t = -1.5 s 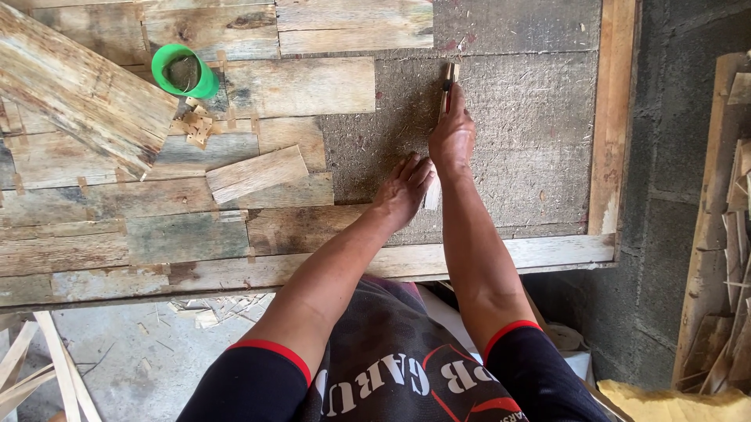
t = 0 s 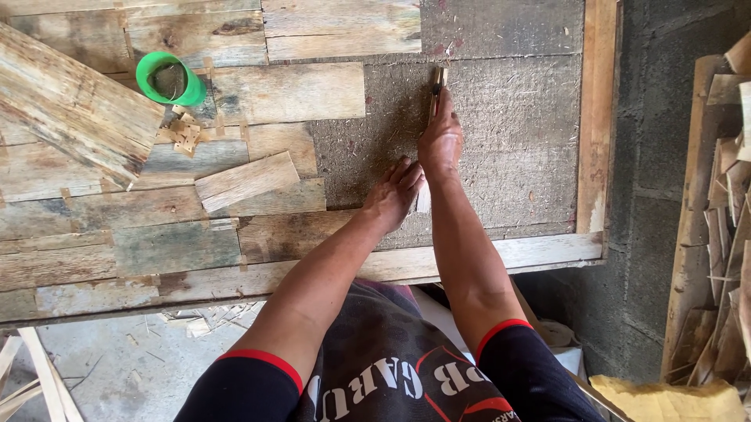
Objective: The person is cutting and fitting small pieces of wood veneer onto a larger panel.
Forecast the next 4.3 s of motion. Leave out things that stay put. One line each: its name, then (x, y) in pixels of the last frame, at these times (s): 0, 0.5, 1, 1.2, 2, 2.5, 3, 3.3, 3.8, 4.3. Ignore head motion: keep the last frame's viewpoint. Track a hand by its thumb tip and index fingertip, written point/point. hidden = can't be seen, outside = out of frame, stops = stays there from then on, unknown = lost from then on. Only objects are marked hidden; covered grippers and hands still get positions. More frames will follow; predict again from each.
red utility knife: (435, 98) (436, 97) (435, 94) (434, 94) (435, 108) (434, 127) (432, 140) (432, 147) (430, 158) (431, 161)
left hand: (401, 188)/(424, 166) (414, 186)/(421, 163) (403, 183)/(421, 163) (402, 182)/(422, 164) (406, 183)/(428, 161) (423, 180)/(426, 155) (410, 184)/(429, 160) (411, 182)/(428, 163) (406, 184)/(428, 163) (395, 143)/(426, 118)
right hand: (453, 124)/(450, 103) (445, 129)/(449, 87) (444, 115)/(448, 84) (444, 117)/(447, 87) (444, 136)/(447, 106) (439, 154)/(447, 122) (444, 165)/(442, 140) (442, 172)/(441, 147) (442, 183)/(439, 159) (442, 188)/(440, 159)

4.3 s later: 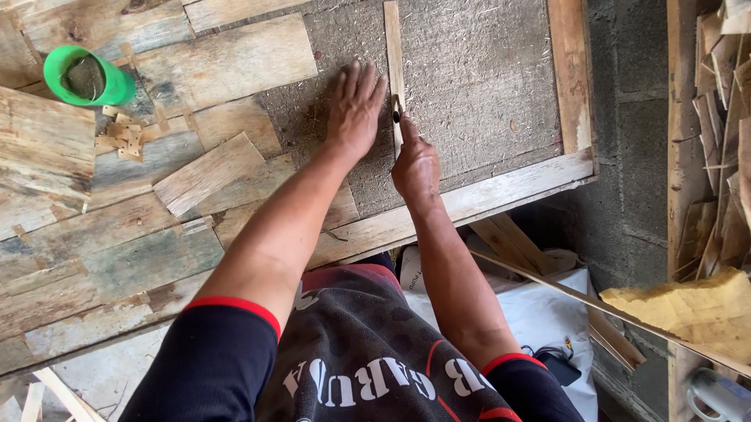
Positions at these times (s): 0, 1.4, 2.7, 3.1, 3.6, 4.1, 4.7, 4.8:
red utility knife: (398, 118) (403, 140) (408, 191) (455, 162) (503, 133) (493, 134) stops
narrow veneer strip: (397, 82) (400, 88) (403, 93) (398, 82) (409, 77) (417, 82) (455, 72) (471, 70)
left hand: (355, 107)/(382, 71) (355, 95)/(398, 66) (356, 94)/(402, 66) (371, 92)/(396, 66) (401, 120)/(401, 107) (414, 130)/(411, 132) (373, 138)/(372, 138) (361, 136)/(362, 135)
right hand: (415, 145)/(407, 114) (419, 169)/(411, 141) (419, 219)/(416, 192) (450, 193)/(458, 164) (476, 151)/(499, 127) (419, 139)/(422, 126) (432, 108)/(426, 111) (445, 103)/(440, 103)

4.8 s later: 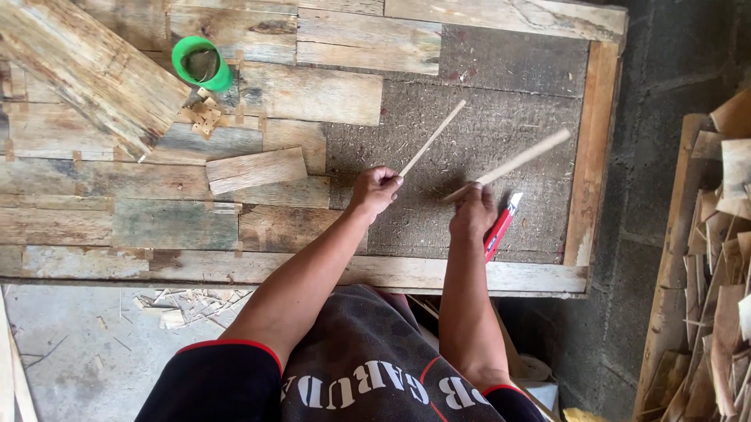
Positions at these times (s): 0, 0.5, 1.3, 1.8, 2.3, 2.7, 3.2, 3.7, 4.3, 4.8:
narrow veneer strip: (507, 166) (523, 169) stops
thin veneer sliver: (419, 154) (407, 158) (376, 76) (375, 71) (407, 71) (372, 77) stops
left hand: (400, 181)/(400, 180) (382, 163)/(379, 163) (327, 108)/(313, 86) (327, 109)/(310, 86) (328, 114)/(307, 81) (327, 111)/(307, 83) (324, 110)/(307, 78) (325, 117)/(306, 75) stops
right hand: (477, 183)/(473, 181) (406, 157)/(403, 153) (381, 71)/(380, 76) (379, 65)/(378, 72) (393, 67)/(389, 73) (364, 77)/(361, 84) (367, 80)/(366, 90) (383, 84)/(381, 92) (424, 84)/(423, 90) (442, 90)/(444, 89)

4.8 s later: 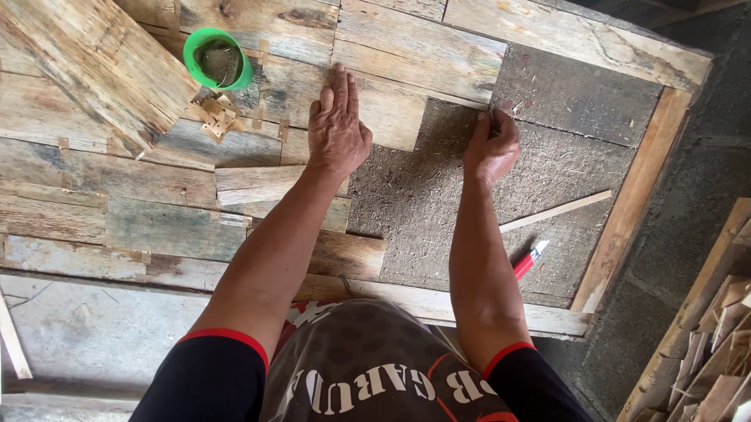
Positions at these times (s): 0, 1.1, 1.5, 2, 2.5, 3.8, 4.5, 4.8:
left hand: (358, 124)/(345, 73) (361, 123)/(349, 75) (361, 123)/(350, 74) (361, 122)/(350, 71) (389, 98)/(375, 51) (405, 70)/(381, 22) stops
right hand: (489, 113)/(492, 112) (489, 106)/(497, 106) (483, 84)/(506, 61) (477, 84)/(498, 62) (475, 82)/(495, 60) (482, 85)/(497, 63) (486, 87)/(496, 72) (489, 87)/(495, 72)

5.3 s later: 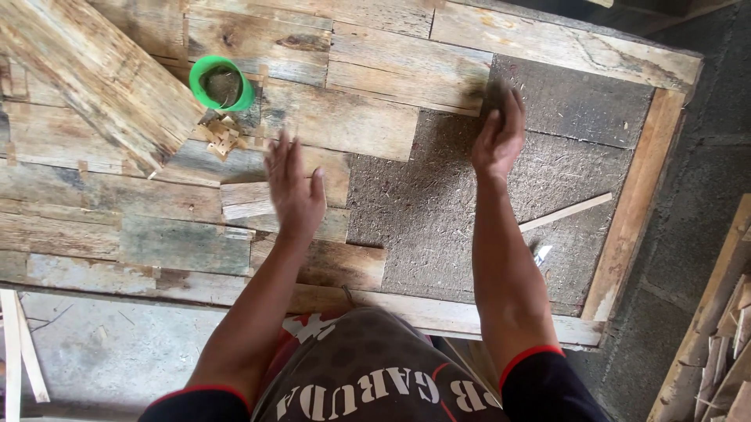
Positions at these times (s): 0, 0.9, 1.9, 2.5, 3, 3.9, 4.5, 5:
narrow veneer strip: (559, 216) (533, 196) (527, 209) stops
small rectangular veneer piece: (253, 199) (273, 188) (327, 216) (390, 168) (393, 150) (394, 148) (396, 148) (399, 145)
left hand: (320, 166)/(293, 137) (264, 203)/(260, 165) (315, 198)/(330, 201) (379, 180)/(380, 133) (382, 198)/(392, 123) (380, 197)/(393, 124) (378, 194)/(392, 123) (382, 195)/(398, 126)
right hand: (502, 105)/(503, 87) (500, 229)/(506, 225) (360, 227)/(353, 213) (404, 202)/(405, 194) (402, 189)/(403, 184) (401, 188)/(402, 185) (394, 198)/(399, 183) (393, 194)/(403, 177)

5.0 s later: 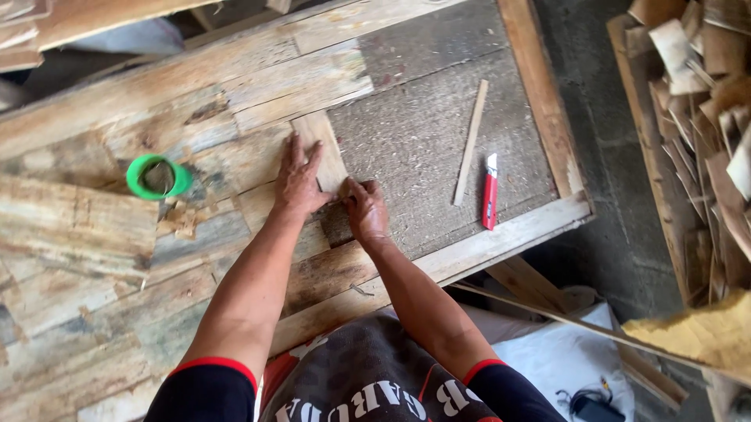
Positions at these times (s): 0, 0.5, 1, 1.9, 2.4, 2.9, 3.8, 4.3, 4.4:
red utility knife: (490, 192) (490, 192) (502, 185) (445, 187) (405, 183) (388, 169) (347, 163) stops
small rectangular veneer piece: (320, 155) (331, 155) (339, 157) (336, 151) (339, 149) (342, 152) (333, 173) (322, 170) (324, 171)
left hand: (339, 203)/(317, 141) (335, 172)/(324, 140) (341, 168)/(332, 146) (330, 153)/(324, 159) (347, 160)/(327, 158) (349, 163)/(332, 160) (323, 168)/(315, 138) (310, 163)/(309, 136) (310, 161)/(309, 144)
right hand: (346, 197)/(346, 179) (381, 199)/(377, 196) (483, 207)/(506, 185) (456, 182)/(449, 174) (407, 182)/(405, 168) (394, 181)/(395, 158) (364, 181)/(357, 164) (358, 168)/(348, 147) (355, 168)/(347, 146)

